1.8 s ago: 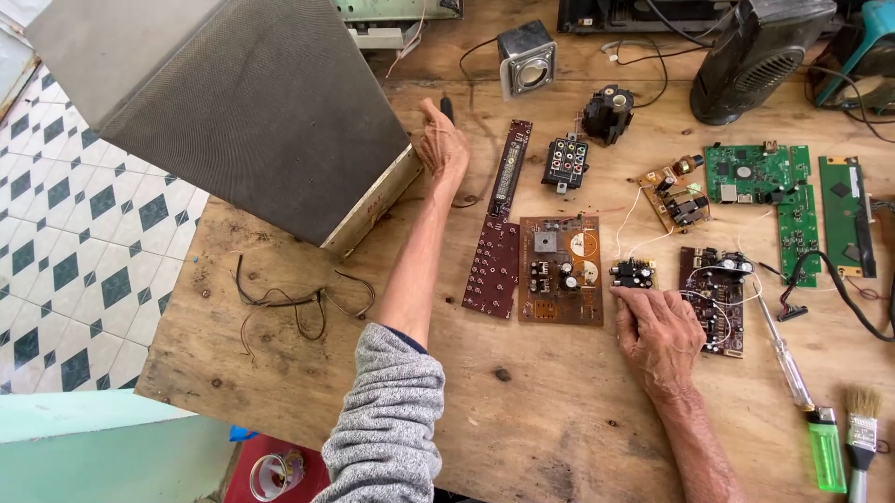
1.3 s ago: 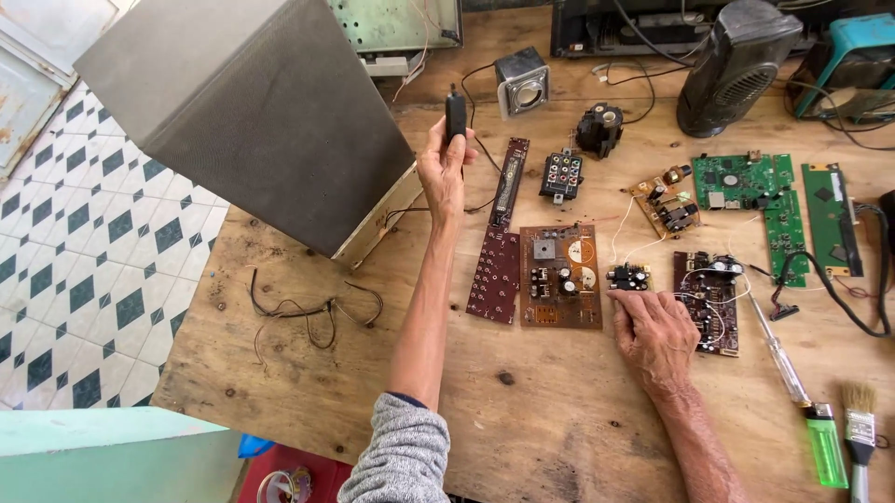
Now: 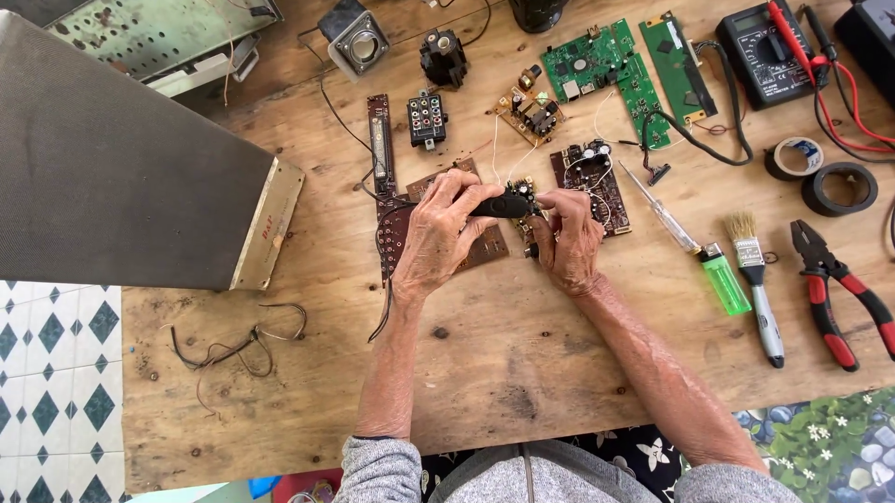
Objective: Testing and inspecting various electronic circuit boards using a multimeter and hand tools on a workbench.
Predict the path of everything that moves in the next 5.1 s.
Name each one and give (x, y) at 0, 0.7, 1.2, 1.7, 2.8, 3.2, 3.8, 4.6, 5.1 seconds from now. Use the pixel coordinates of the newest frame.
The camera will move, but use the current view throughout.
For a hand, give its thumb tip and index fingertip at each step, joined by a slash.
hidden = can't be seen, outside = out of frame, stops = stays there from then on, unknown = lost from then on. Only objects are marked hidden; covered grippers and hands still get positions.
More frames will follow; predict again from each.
black corded handheld device: (501, 205) (475, 217) (460, 220) (468, 222) (461, 220) (468, 218) (455, 224) (210, 196) (433, 247)
left hand: (494, 218)/(498, 192) (488, 222)/(492, 182) (490, 223)/(489, 202) (499, 228)/(498, 204) (504, 229)/(501, 208) (510, 229)/(503, 208) (511, 241)/(505, 190) (360, 181)/(356, 146) (508, 236)/(513, 209)
right hand: (537, 215)/(544, 196) (541, 210)/(544, 203) (541, 207)/(544, 204) (539, 208)/(539, 209) (542, 207)/(540, 208) (541, 205)/(541, 208) (549, 204)/(549, 203) (508, 241)/(508, 195) (543, 221)/(541, 234)

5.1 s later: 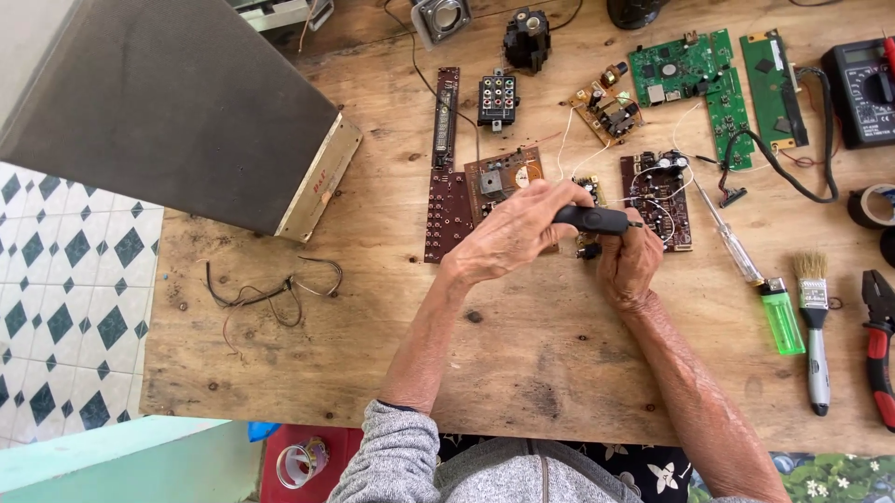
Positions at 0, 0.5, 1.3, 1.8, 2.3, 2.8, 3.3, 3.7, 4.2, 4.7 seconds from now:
black corded handheld device: (593, 219) (404, 53) (388, 39) (371, 9) stops
left hand: (582, 231)/(591, 205) (405, 70)/(393, 33) (383, 64)/(364, 36) (413, 116)/(394, 81) (376, 81)/(363, 54) (392, 127)/(383, 101) (391, 157)/(412, 174) (356, 157)/(380, 145) (372, 154)/(379, 140) (386, 150)/(389, 140)
right hand: (611, 224)/(603, 237) (579, 223)/(597, 199) (560, 216)/(572, 193) (561, 218)/(566, 195) (558, 216)/(559, 194) (562, 215)/(557, 199) (565, 214)/(558, 206) (566, 214)/(557, 209) (562, 219)/(555, 212) (557, 222)/(552, 218)

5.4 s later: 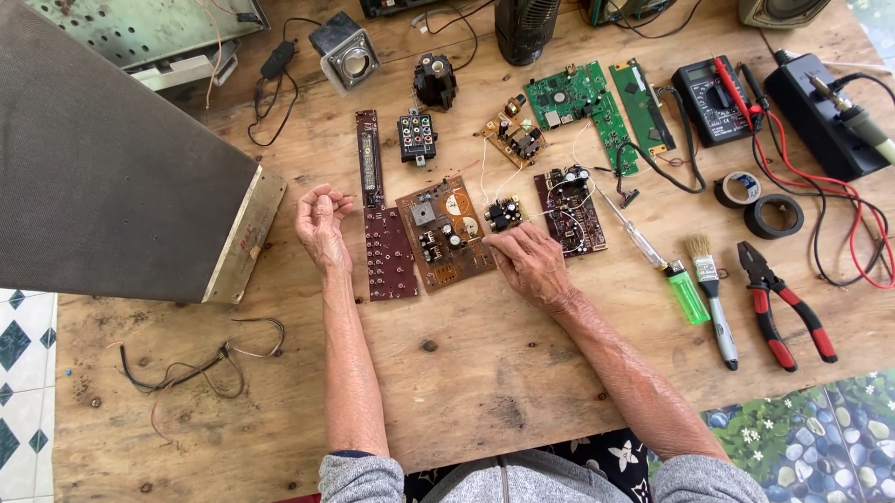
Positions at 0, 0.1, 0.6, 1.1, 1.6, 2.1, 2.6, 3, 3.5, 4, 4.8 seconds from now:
right hand: (491, 242)/(486, 240) (490, 243)/(486, 241) (490, 243)/(486, 242) (494, 245)/(488, 242) (495, 243)/(490, 239) (499, 245)/(493, 243) (627, 181)/(623, 177) (682, 148)/(686, 149) (677, 153)/(686, 160) (671, 158)/(678, 159) (677, 164)/(690, 151)

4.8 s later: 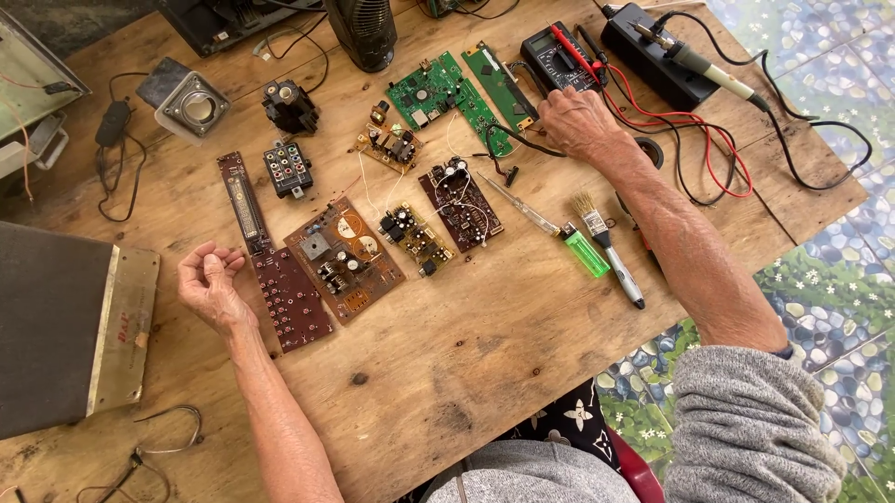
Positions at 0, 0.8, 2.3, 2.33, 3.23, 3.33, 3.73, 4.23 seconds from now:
right hand: (546, 130)/(554, 115) (555, 119)/(552, 122) (548, 96)/(544, 91) (548, 96)/(543, 91) (599, 72)/(598, 75) (604, 78)/(600, 69) (568, 102)/(579, 77) (617, 97)/(621, 81)

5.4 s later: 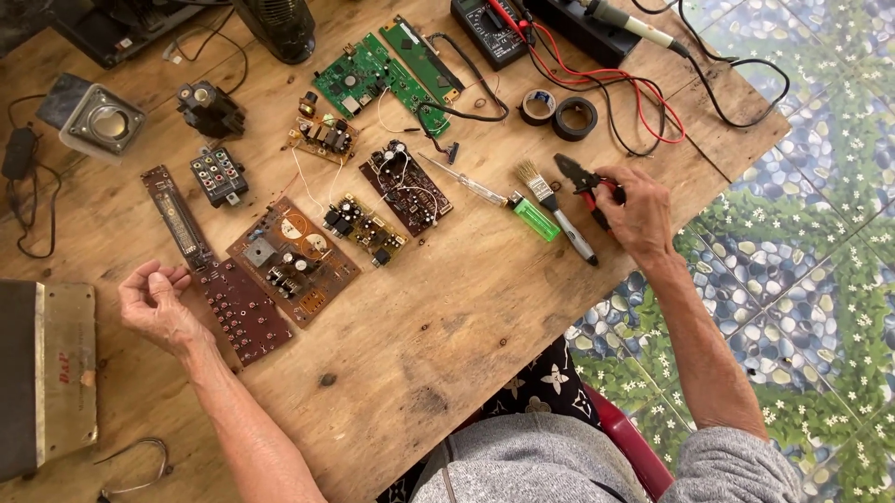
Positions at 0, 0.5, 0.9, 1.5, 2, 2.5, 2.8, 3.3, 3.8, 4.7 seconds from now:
red and black pliers: (594, 190) (559, 207) (568, 208) stops
gray-handled paintbrush: (555, 210) (540, 223) stops
small tape roll with white core: (537, 106) (537, 106) (539, 107) (581, 110) (586, 110) (711, 107) (713, 101) stops
large black tape roll: (573, 117) (573, 117) (573, 117) (573, 117) (579, 119) (700, 114) (703, 109) stops
black digital multimeter: (494, 25) (494, 25) (494, 25) (494, 25) (494, 25) (494, 25) (494, 25) (494, 25) (494, 25) (546, 74)
red test probe: (506, 17) (506, 17) (506, 17) (506, 17) (506, 17) (506, 17) (506, 17) (506, 17) (506, 17) (556, 64)
black test probe: (516, 7) (516, 7) (516, 7) (516, 7) (516, 7) (516, 7) (516, 7) (516, 7) (516, 7) (572, 62)
right hand: (604, 185)/(599, 169) (563, 187)/(563, 176) (540, 126)/(552, 103) (578, 132)/(588, 120) (566, 134)/(585, 92) (680, 121)/(718, 92) (685, 117)/(723, 87) (580, 86)/(595, 61) (562, 101)/(576, 96) (578, 132)/(614, 108)

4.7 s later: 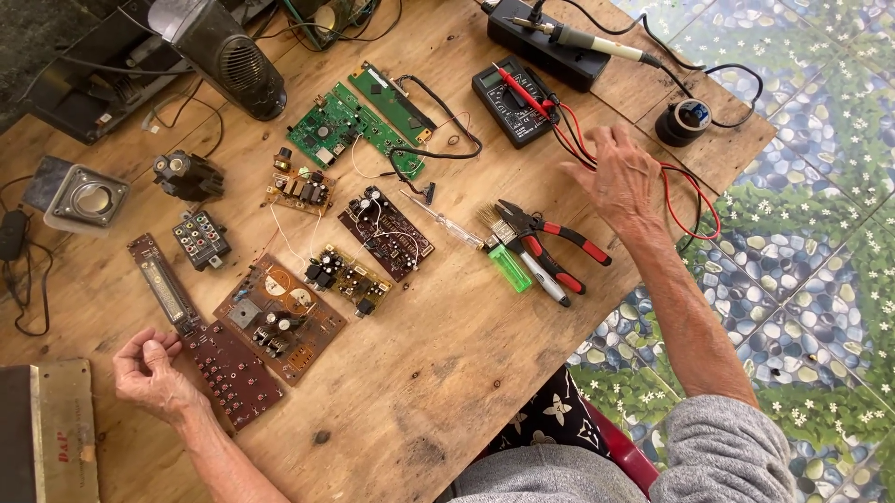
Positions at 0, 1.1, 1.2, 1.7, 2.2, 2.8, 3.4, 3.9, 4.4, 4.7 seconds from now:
red test probe: (522, 91) (520, 89) (520, 89) (520, 89) (514, 80) (631, 64) (616, 126) (588, 123) stops
black test probe: (540, 87) (553, 61) (539, 64) (534, 67) (531, 86) (631, 49) (608, 104) (606, 109) (585, 128) (586, 122)
right hand: (550, 158)/(585, 131) (551, 82)/(555, 90) (543, 84)/(549, 92) (533, 91)/(548, 86) (527, 98)/(536, 96) (662, 78)/(624, 89) (608, 141)/(636, 94) (625, 121)/(612, 116) (582, 151)/(584, 131) (618, 138)/(596, 121)

